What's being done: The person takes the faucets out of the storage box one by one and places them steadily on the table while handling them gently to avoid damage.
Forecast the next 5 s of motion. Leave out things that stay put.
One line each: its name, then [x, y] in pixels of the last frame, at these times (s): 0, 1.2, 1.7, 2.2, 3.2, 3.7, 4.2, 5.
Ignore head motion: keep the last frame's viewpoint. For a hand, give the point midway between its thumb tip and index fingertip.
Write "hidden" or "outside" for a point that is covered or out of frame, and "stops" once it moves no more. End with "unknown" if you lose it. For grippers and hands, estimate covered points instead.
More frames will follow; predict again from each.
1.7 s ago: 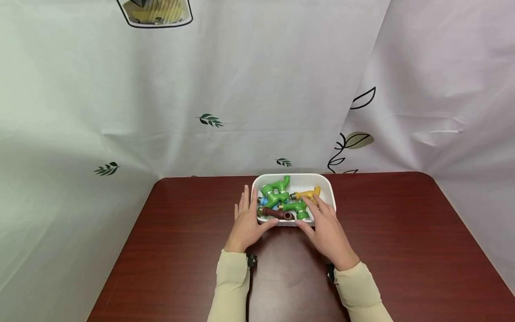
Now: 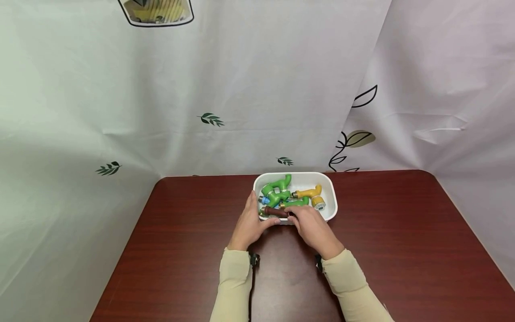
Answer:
brown faucet: [280, 213] [287, 208] [294, 204] [301, 199] [321, 189] [335, 185] [343, 182] [351, 184]
right hand: [283, 216] [294, 211] [299, 207] [307, 203] [331, 195] [345, 190] [352, 188] [359, 189]

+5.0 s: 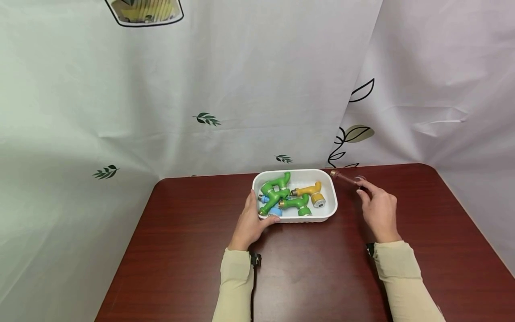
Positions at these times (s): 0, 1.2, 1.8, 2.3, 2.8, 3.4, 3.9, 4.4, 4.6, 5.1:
right hand: [358, 186] [350, 190] [350, 191] [351, 193] [350, 198] [351, 196] [347, 187] [339, 185] [336, 186] [325, 190]

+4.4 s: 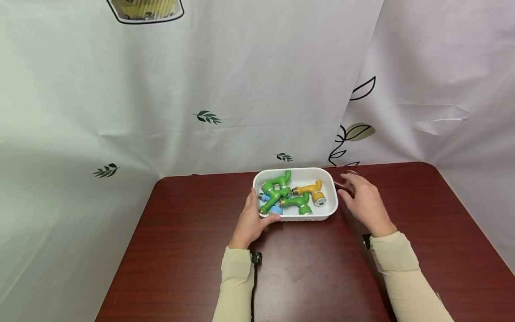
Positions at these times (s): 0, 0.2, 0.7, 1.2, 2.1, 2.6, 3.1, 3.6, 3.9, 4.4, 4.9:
right hand: [340, 183] [337, 184] [325, 189] [318, 192] [311, 194] [312, 200] [313, 198] [312, 199] [312, 199] [312, 197] [311, 192]

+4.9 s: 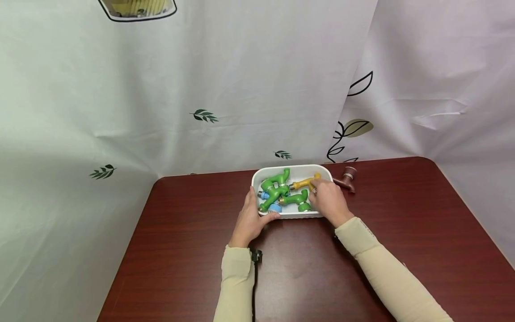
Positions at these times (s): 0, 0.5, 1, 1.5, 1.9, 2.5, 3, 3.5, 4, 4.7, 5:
yellow faucet: [308, 182] [308, 180] [309, 179] [310, 178] [311, 177] [315, 176] [320, 176] [327, 174] [335, 175] [349, 178] [354, 180]
right hand: [310, 190] [311, 189] [310, 186] [312, 186] [314, 185] [317, 184] [322, 183] [329, 183] [339, 183] [352, 186] [357, 188]

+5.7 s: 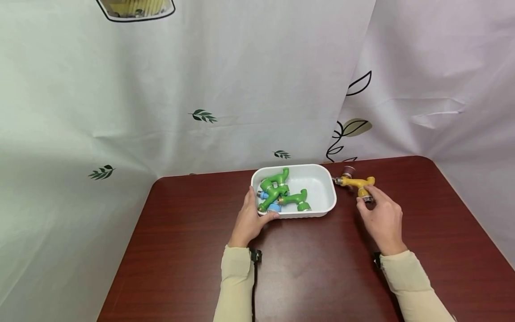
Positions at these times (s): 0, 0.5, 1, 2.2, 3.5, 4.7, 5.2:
yellow faucet: [359, 184] [358, 189] [356, 195] [354, 200] [352, 199] stops
right hand: [363, 192] [360, 198] [357, 203] [353, 208] [353, 202] [334, 195] [324, 195]

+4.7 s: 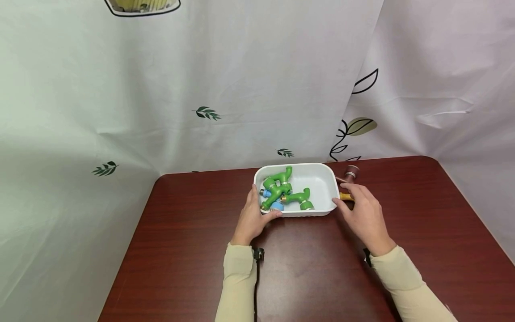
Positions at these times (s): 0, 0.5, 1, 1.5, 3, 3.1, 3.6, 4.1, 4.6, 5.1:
right hand: [338, 194] [328, 195] [318, 194] [310, 194] [300, 196] [300, 197] [298, 199] [300, 199] [302, 197] [303, 195]

